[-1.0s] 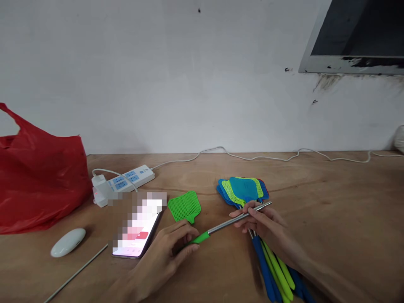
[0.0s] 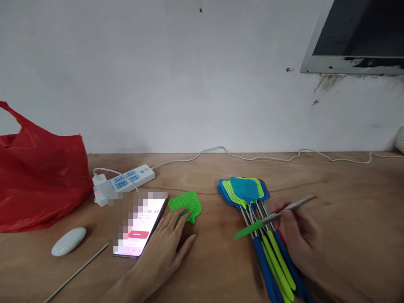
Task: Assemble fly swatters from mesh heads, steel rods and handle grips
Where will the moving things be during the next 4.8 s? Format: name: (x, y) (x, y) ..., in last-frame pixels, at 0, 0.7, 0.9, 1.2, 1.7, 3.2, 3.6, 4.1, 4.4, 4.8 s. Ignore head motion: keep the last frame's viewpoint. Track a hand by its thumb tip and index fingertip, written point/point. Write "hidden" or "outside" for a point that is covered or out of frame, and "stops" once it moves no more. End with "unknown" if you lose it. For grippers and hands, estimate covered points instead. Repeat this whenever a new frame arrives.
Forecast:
green mesh swatter head: (186, 205) (191, 228) (191, 233) (193, 237) (189, 225) (185, 220) (186, 221) (189, 224) (197, 204) (302, 203)
green handle grip: (249, 230) (268, 244) (275, 246) (273, 249) (289, 269) (293, 273) (291, 272) (288, 274) (291, 270) (215, 227)
telescopic steel rod: (284, 211) (242, 205) (245, 202) (241, 208) (235, 241) (237, 244) (237, 245) (239, 247) (240, 232) (254, 218)
left hand: (192, 234)/(195, 218) (193, 246)/(189, 216) (191, 254)/(188, 219) (194, 262)/(195, 214) (193, 241)/(183, 197) (186, 223)/(179, 196) (188, 223)/(180, 196) (190, 225)/(182, 197) (182, 215)/(172, 189) (186, 218)/(191, 211)
right hand: (274, 212)/(265, 214) (245, 212)/(242, 223) (248, 209)/(243, 220) (245, 212)/(235, 219) (245, 247)/(230, 235) (245, 253)/(229, 239) (239, 258)/(227, 242) (237, 259)/(226, 245) (240, 235)/(236, 225) (254, 210)/(249, 216)

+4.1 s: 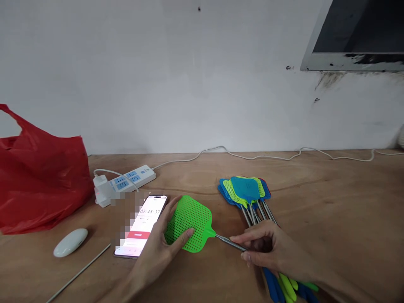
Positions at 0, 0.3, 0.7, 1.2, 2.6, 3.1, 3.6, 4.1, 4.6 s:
green mesh swatter head: (190, 224) (197, 204) (304, 202) (275, 192) (264, 212) (285, 193) (276, 202) (218, 174) (216, 190)
green handle grip: (290, 274) (293, 269) (216, 227) (204, 243) (188, 252) (184, 246) (190, 250) (184, 226) (187, 246)
telescopic steel rod: (240, 247) (242, 231) (255, 217) (236, 221) (219, 235) (224, 225) (223, 229) (200, 200) (202, 217)
left hand: (191, 225)/(183, 197) (182, 215)/(172, 189) (187, 218)/(192, 211) (205, 249)/(201, 256) (206, 250)/(203, 253) (202, 243)/(202, 245) (198, 247)/(202, 251) (192, 226)/(189, 235) (189, 243)/(180, 257)
right hand: (239, 259)/(227, 245) (242, 235)/(237, 225) (255, 209)/(250, 216) (255, 208)/(230, 214) (243, 221)/(232, 222) (267, 199)/(261, 198) (250, 214)/(245, 228) (256, 203)/(246, 199) (252, 206)/(245, 211)

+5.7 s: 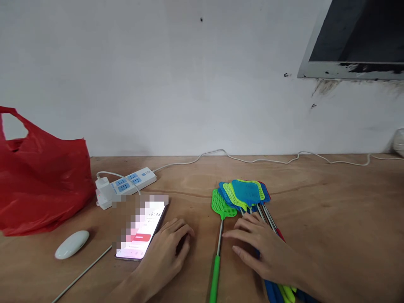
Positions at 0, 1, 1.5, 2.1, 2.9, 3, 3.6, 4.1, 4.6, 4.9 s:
red mesh swatter head: hidden (269, 193) (269, 193) (249, 185) (257, 180) (258, 179) (247, 168) (290, 198) (264, 202) (268, 205)
red handle grip: (280, 235) hidden hidden hidden hidden (295, 256) (281, 245) (207, 227) (196, 248) (194, 251)
telescopic steel rod: hidden hidden hidden (263, 217) (269, 209) (270, 208) (260, 199) (241, 214) (227, 225) (224, 231)
left hand: (187, 236)/(194, 242) (185, 235)/(192, 240) (186, 235)/(192, 241) (187, 235)/(192, 241) (187, 236)/(192, 242) (187, 236)/(192, 242) (188, 235)/(192, 242) (196, 235)/(196, 226) (199, 250)/(199, 256) (208, 245)/(210, 252)
right hand: (236, 248)/(222, 242) (235, 245)/(234, 240) (276, 220)/(263, 207) (259, 211)/(255, 208) unknown

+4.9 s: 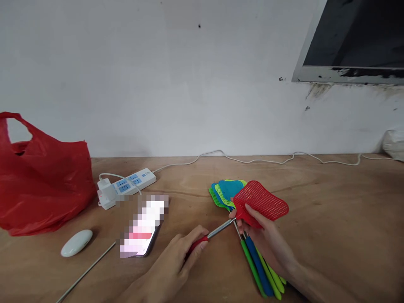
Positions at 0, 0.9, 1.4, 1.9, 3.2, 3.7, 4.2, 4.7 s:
red mesh swatter head: (260, 204) (257, 204) (260, 195) (259, 196) (203, 213) (191, 208) (189, 207) (182, 209)
red handle grip: (193, 247) (191, 247) (191, 259) (201, 250) hidden (161, 229) stops
telescopic steel rod: (221, 228) (218, 229) (222, 227) (225, 229) (236, 232) (240, 220) (244, 230) (240, 224)
left hand: (206, 241)/(208, 247) (208, 241)/(203, 256) (211, 233)/(196, 262) (213, 242)/(203, 261) (189, 203)/(187, 220) (181, 201)/(180, 198) (198, 231)/(202, 215) (192, 230)/(191, 218)
right hand: (244, 202)/(236, 206) (236, 213)/(227, 212) (233, 212)/(229, 218) (232, 215)/(226, 223) (229, 234)/(238, 247) (233, 215)/(240, 237) (241, 192)/(238, 206) (244, 193)/(240, 204)

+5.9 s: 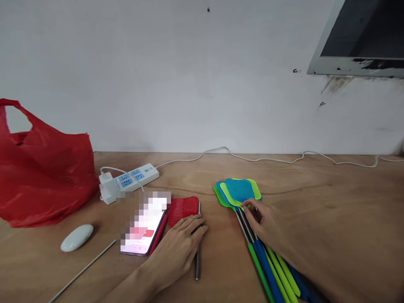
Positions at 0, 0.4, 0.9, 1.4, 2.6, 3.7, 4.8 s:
blue mesh swatter head: (240, 189) (240, 189) (240, 190) (244, 177) (273, 196) (305, 196) (291, 201)
blue handle grip: (270, 272) (270, 272) (270, 272) (273, 270) (197, 235) (181, 247) (201, 261)
telescopic steel rod: hidden hidden (252, 223) (256, 219) (230, 215) (233, 222) (238, 231)
left hand: (196, 241)/(211, 230) (200, 238)/(211, 233) (196, 235)/(208, 230) (194, 230)/(204, 231) (205, 239)/(205, 241) (197, 244)/(203, 243) (214, 235)/(209, 269)
right hand: (244, 208)/(242, 211) (247, 211)/(248, 210) (247, 210)/(258, 219) (248, 205)/(258, 216) (253, 202)/(243, 208) (277, 196)/(268, 202) (258, 210)/(249, 216)

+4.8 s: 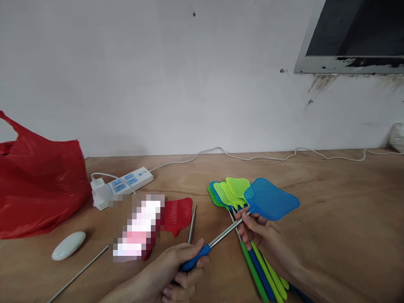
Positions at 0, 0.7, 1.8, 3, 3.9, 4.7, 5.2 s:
telescopic steel rod: (191, 236) (191, 236) (191, 236) (191, 236) (191, 236) (187, 244) (190, 244)
blue mesh swatter head: (271, 199) (254, 181) (202, 263) (200, 219) (180, 212) (180, 207) (180, 207)
blue handle grip: (191, 262) hidden hidden (150, 255) stops
telescopic steel rod: (227, 231) (247, 250) (249, 266) (255, 239) (258, 234) (237, 233) (207, 246)
left hand: (203, 236)/(200, 270) (165, 221)/(163, 219) (181, 240)/(199, 228) (186, 203)/(185, 211) (167, 210)/(171, 204) (193, 249)/(205, 229) (199, 251)/(205, 221)
right hand: (245, 209)/(238, 215) (243, 203)/(246, 220) (238, 262)/(261, 296) (224, 214)/(215, 221) (236, 202)/(231, 204) (228, 206)/(229, 200) (231, 211)/(232, 219)

